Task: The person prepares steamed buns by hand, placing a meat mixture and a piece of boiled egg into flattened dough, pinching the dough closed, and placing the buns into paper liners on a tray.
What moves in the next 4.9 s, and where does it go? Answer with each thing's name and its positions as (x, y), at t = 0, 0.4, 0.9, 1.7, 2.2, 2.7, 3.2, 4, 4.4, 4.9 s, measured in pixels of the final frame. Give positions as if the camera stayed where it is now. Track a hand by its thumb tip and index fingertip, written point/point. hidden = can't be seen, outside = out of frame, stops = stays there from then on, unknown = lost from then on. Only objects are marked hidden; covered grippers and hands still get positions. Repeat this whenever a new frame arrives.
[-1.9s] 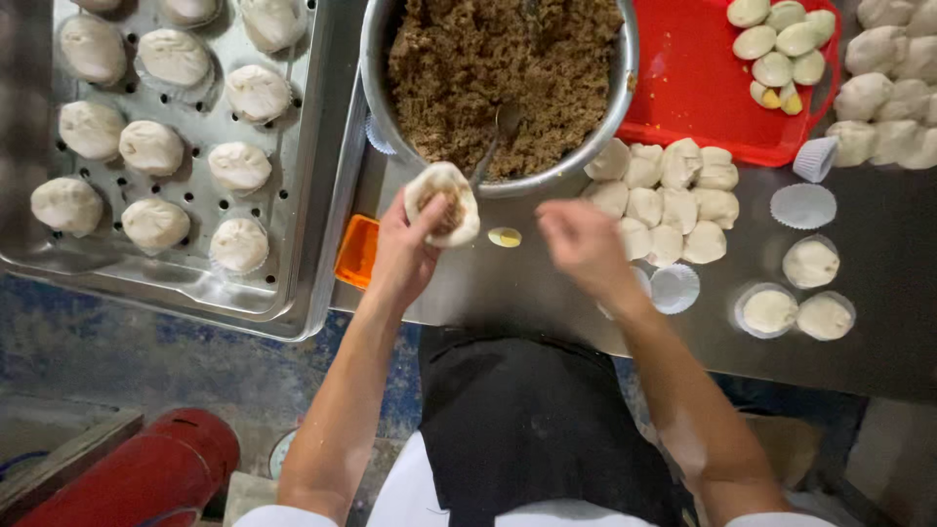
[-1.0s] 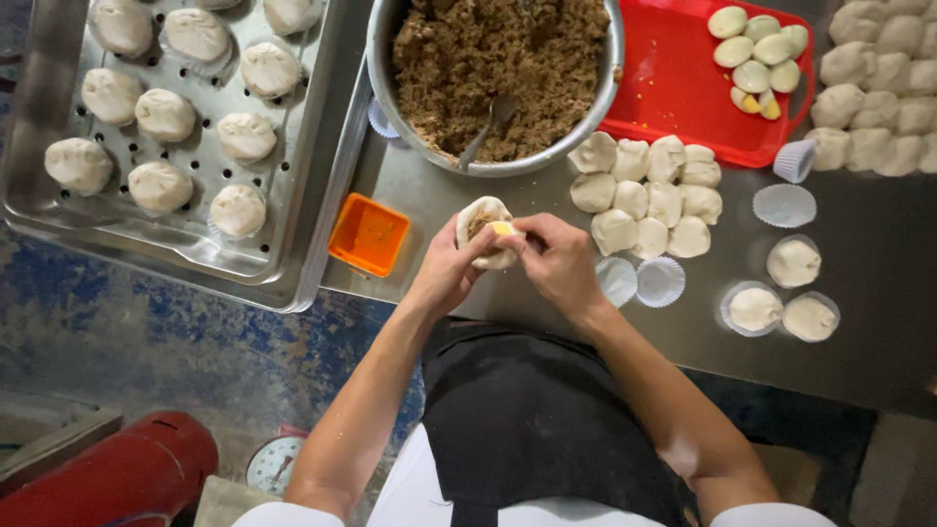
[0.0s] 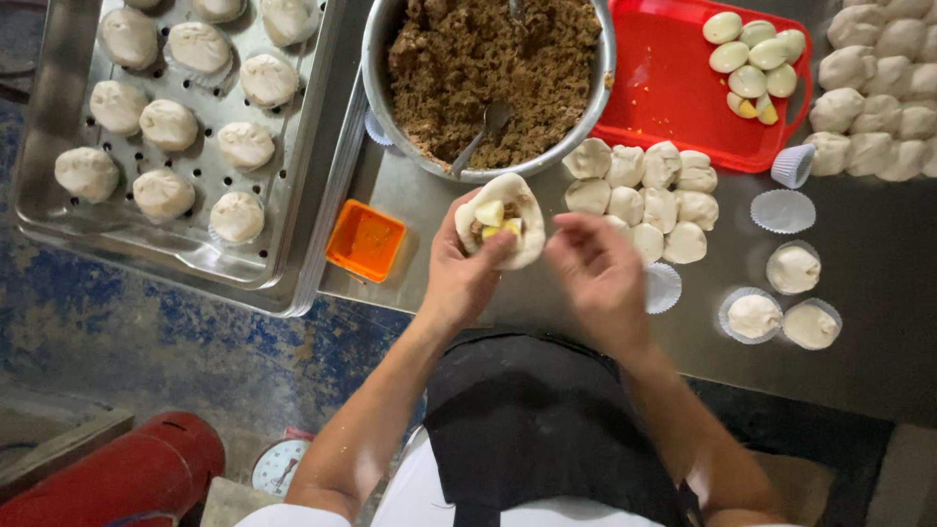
filled white dough bun: (501, 221) (531, 231) (530, 249) (508, 222) (484, 237) (498, 247) (504, 244) (514, 250) stops
boiled egg wedge: (498, 221) (531, 231) hidden hidden (479, 238) (503, 247) (505, 244) (510, 248) stops
left hand: (508, 232)/(498, 190) (539, 246)/(536, 204) (540, 253)/(551, 220) (504, 205)/(519, 192) (461, 210)/(486, 207) (490, 225)/(509, 219) (493, 224)/(512, 217) (529, 253)/(530, 230) (518, 257)/(531, 227) (522, 259)/(531, 228)
right hand: (546, 243)/(552, 219) (561, 247)/(568, 221) (558, 258)/(559, 245) (574, 220)/(578, 183) (533, 234)/(535, 228) (521, 246)/(515, 232) (542, 244)/(535, 224) (541, 258)/(532, 238) stops

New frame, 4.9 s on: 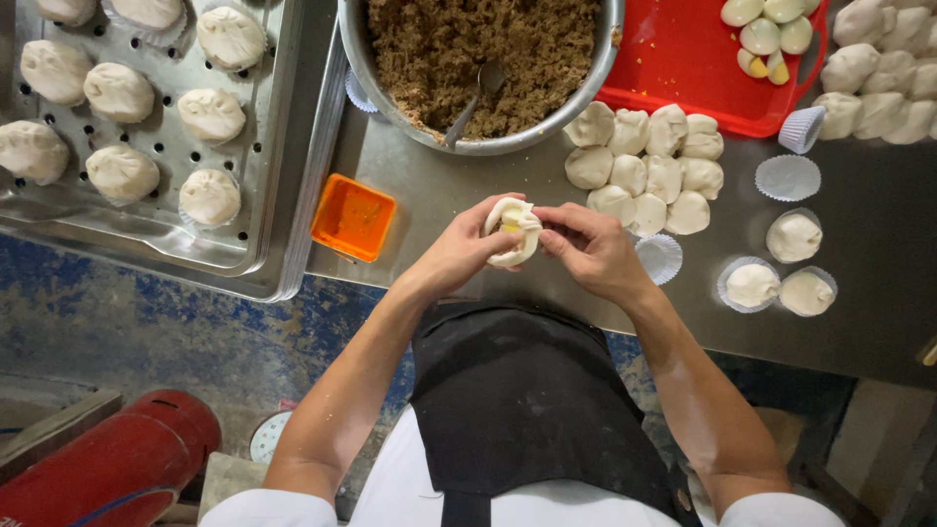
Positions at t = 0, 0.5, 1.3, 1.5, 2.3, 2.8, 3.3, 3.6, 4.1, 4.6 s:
filled white dough bun: (512, 231) (518, 243) (530, 215) (537, 218) (531, 225) (530, 215) (528, 224) (533, 229) (565, 271) (639, 265)
left hand: (516, 237)/(525, 202) (521, 239)/(543, 212) (520, 216)/(529, 189) (525, 216)/(540, 187) (519, 226)/(548, 193) (508, 202)/(532, 169) (524, 204)/(543, 201) (534, 221)/(542, 204) (554, 242)/(562, 245) (611, 280)/(613, 272)
right hand: (541, 237)/(531, 215) (535, 240)/(539, 222) (537, 231)/(540, 205) (538, 229)/(547, 201) (557, 235)/(564, 212) (553, 224)/(557, 207) (546, 228)/(554, 209) (547, 242)/(553, 228) (564, 305)/(589, 249) (646, 281)/(654, 249)

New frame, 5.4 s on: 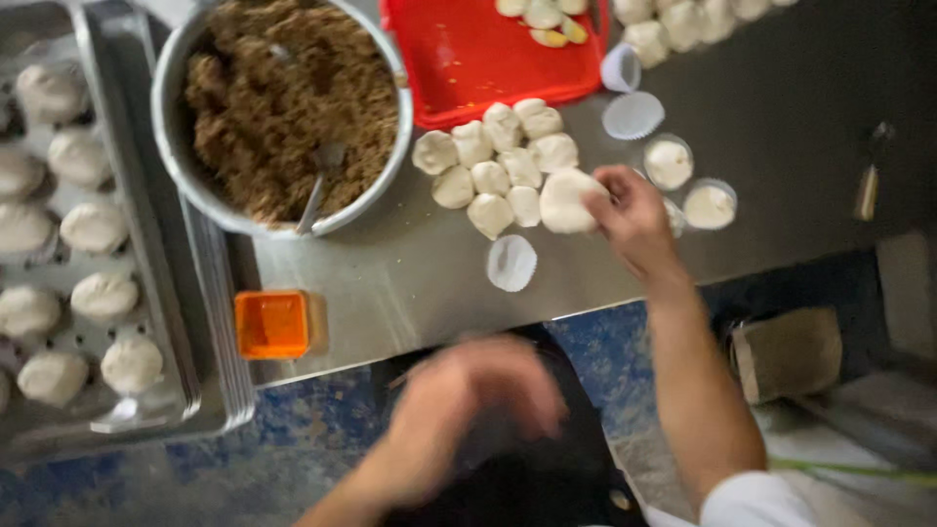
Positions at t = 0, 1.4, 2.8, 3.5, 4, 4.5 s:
white dough bun: (570, 201) (408, 338) (292, 244) (253, 163) (256, 220) (245, 175)
metal spoon: hidden hidden (351, 192) (339, 147) (356, 177) (313, 165)
left hand: (456, 353)/(532, 364) (418, 353)/(434, 324) (291, 238)/(299, 227) (229, 161)/(253, 154) (248, 218)/(258, 200) (222, 176)/(243, 164)
right hand: (588, 199)/(592, 185) (421, 309)/(413, 295) (354, 187)/(357, 187) (368, 170)/(359, 156) (379, 178)/(376, 177) (344, 192)/(329, 173)

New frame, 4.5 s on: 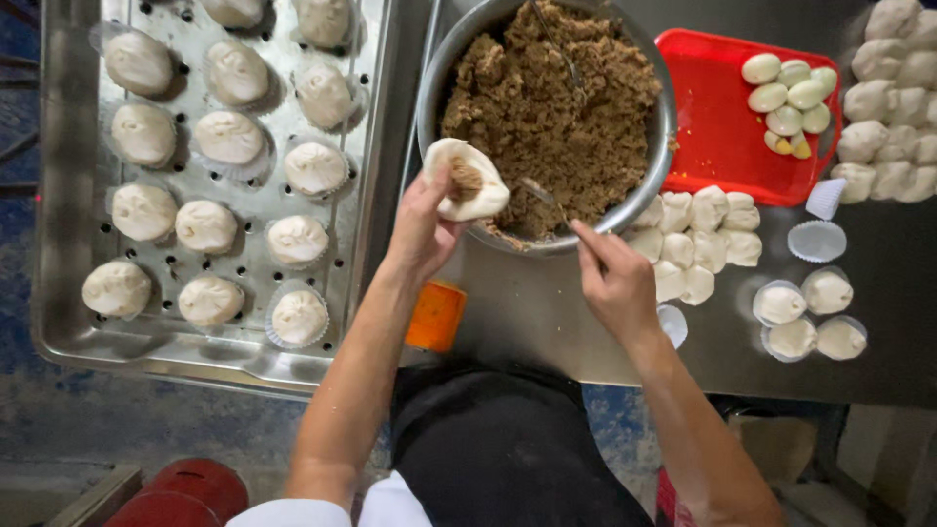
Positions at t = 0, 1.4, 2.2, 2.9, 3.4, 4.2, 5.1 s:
white dough bun: (466, 180) (489, 213) (543, 235) (637, 269) (637, 285) (527, 307) (546, 310)
metal spoon: (552, 203) (542, 205) (588, 183) stops
sliced boiled egg: hidden hidden (845, 140) (813, 106) (843, 129) (593, 312) (593, 310)
left hand: (443, 173)/(460, 163) (491, 201)/(485, 182) (548, 228)/(545, 209) (642, 265)/(631, 247) (647, 284)/(640, 266) (537, 308)/(530, 294) (558, 311)/(555, 293)
right hand: (581, 247)/(574, 222) (566, 256)/(563, 224) (673, 239)/(678, 211) (775, 124)/(785, 89) (816, 139)/(810, 124) (559, 315)/(576, 292) (574, 305)/(578, 288)

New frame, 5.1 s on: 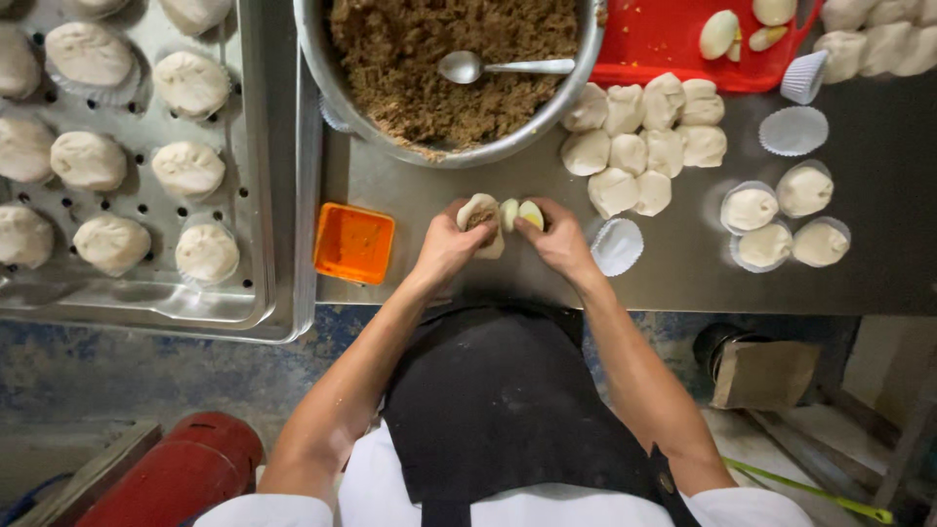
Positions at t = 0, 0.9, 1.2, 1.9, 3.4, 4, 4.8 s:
white dough bun: (482, 224) (507, 217) (508, 223) (508, 215) (517, 232) (512, 232) (483, 240)
sliced boiled egg: (523, 215) (527, 214) (508, 222) (508, 230) (523, 245) (497, 252) hidden
left hand: (492, 223)/(492, 205) (507, 201)/(522, 195) (517, 218)/(521, 199) (521, 225)/(516, 182) (506, 230)/(511, 189) (487, 220)/(506, 193) (489, 270)/(488, 198)
right hand: (519, 219)/(524, 202) (528, 220)/(536, 210) (532, 243)/(528, 225) (541, 240)/(546, 216) (539, 246)/(548, 230) (515, 240)/(534, 228) (513, 245)/(513, 215)

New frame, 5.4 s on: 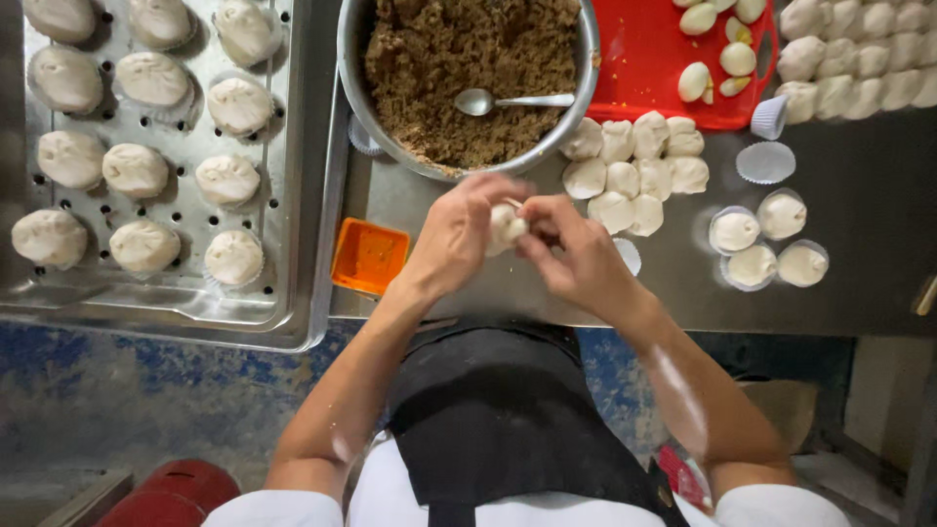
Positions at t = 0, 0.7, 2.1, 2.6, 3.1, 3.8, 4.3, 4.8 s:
white dough bun: (504, 227) (486, 227) (640, 261) (671, 279) (792, 307) stops
white paper liner: (627, 256) (627, 256) (627, 256) (660, 280) (792, 310) stops
white dough ball: (688, 174) (688, 174) (688, 174) (688, 174) (688, 174) (602, 228) (523, 205) (453, 264)
left hand: (476, 206)/(517, 197) (458, 186)/(499, 203) (587, 248)/(582, 256) (584, 235)/(599, 252) (581, 229)/(580, 233) (573, 147)/(639, 136) (510, 137)/(573, 119) (448, 282)/(459, 271)
right hand: (519, 240)/(524, 217) (511, 231)/(512, 215) (633, 281)/(634, 252) (687, 291)/(698, 254) (755, 240)/(767, 226) (635, 213)/(626, 203) (516, 169)/(565, 69) (488, 187)/(481, 172)

